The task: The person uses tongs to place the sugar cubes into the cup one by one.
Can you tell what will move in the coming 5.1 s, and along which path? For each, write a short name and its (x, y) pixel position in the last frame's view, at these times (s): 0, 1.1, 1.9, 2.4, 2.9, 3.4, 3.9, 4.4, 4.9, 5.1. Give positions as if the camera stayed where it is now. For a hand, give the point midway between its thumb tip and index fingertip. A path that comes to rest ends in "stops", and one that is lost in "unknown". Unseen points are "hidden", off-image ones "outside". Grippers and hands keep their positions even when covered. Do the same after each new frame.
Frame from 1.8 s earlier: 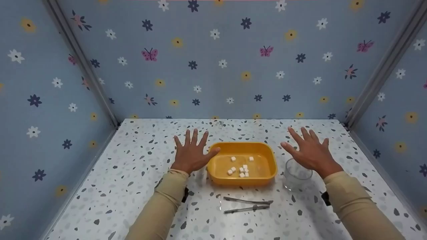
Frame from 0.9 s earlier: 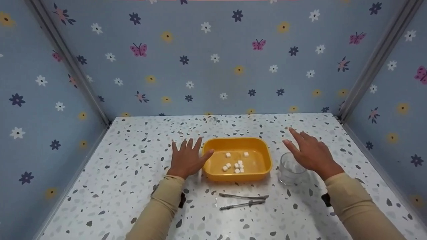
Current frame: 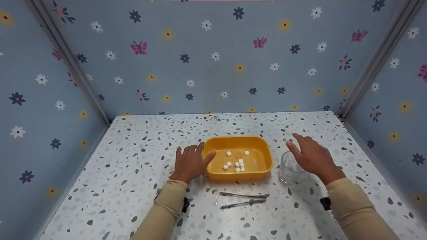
right hand: (285, 135) (282, 139) (272, 143) (261, 158) (246, 172) (240, 185) (246, 188) (245, 192) (247, 197) (247, 198)

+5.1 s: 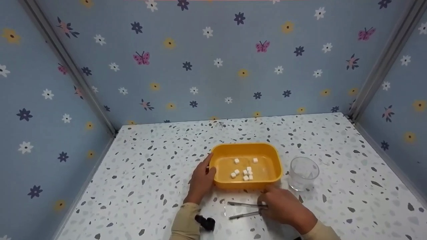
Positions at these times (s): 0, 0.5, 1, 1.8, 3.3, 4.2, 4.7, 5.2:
metal tongs: (250, 209) (249, 210) (248, 210) (254, 184) (262, 172) (261, 175) stops
right hand: (257, 207) (254, 206) (256, 209) (261, 188) (262, 174) (262, 177) stops

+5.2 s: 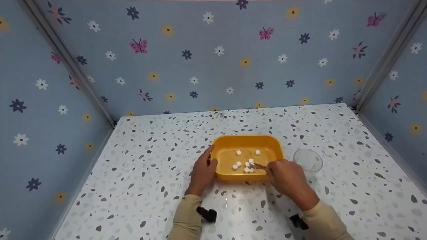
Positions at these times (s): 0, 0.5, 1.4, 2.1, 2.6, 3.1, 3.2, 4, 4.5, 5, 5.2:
metal tongs: (264, 167) (264, 166) (266, 165) (268, 161) (275, 156) (278, 156) (279, 155) (294, 150) (303, 149) (312, 152) (314, 153)
white sugar cube: (252, 166) (253, 163) (255, 161) (258, 157) (264, 152) (267, 151) (268, 150) (282, 146) (292, 145) (299, 148) (302, 149)
right hand: (264, 169) (264, 167) (266, 166) (270, 163) (276, 156) (280, 155) (281, 155) (298, 151) (309, 151) (316, 151) (318, 151)

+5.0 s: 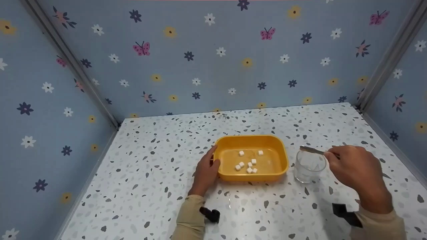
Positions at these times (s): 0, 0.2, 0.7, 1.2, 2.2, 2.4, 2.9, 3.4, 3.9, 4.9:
metal tongs: (315, 151) (317, 152) (317, 159) (315, 162) (315, 166) (314, 165) (313, 160) (316, 154) (314, 148) (286, 154)
white sugar cube: (302, 147) (305, 149) (304, 157) (304, 161) hidden hidden hidden hidden hidden hidden
right hand: (319, 151) (321, 151) (320, 157) (318, 161) (319, 164) (319, 166) (318, 163) (317, 150) (312, 143) (284, 151)

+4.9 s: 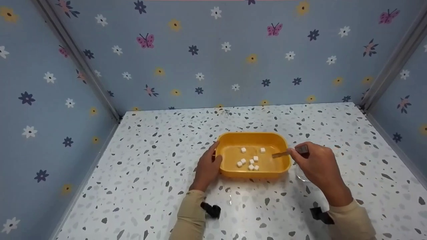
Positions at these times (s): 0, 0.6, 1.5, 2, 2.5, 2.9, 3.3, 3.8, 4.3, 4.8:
metal tongs: (290, 152) (279, 150) (274, 148) (272, 150) (271, 151) (272, 150) (274, 150) (274, 150) (275, 147) (283, 144)
right hand: (287, 149) (275, 147) (269, 145) (267, 147) (267, 147) (269, 147) (270, 148) (270, 147) (274, 145) (282, 139)

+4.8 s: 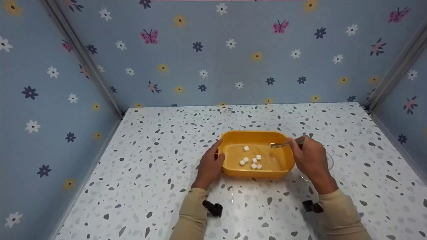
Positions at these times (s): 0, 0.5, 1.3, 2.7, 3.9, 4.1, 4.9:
metal tongs: (287, 143) (288, 143) (296, 142) (319, 141) (331, 146) (331, 147) (323, 152)
white sugar cube: (272, 144) (273, 143) (279, 143) (299, 144) (311, 152) (311, 154) hidden
right hand: (286, 139) (290, 139) (297, 138) (321, 137) (335, 141) (335, 142) (322, 146)

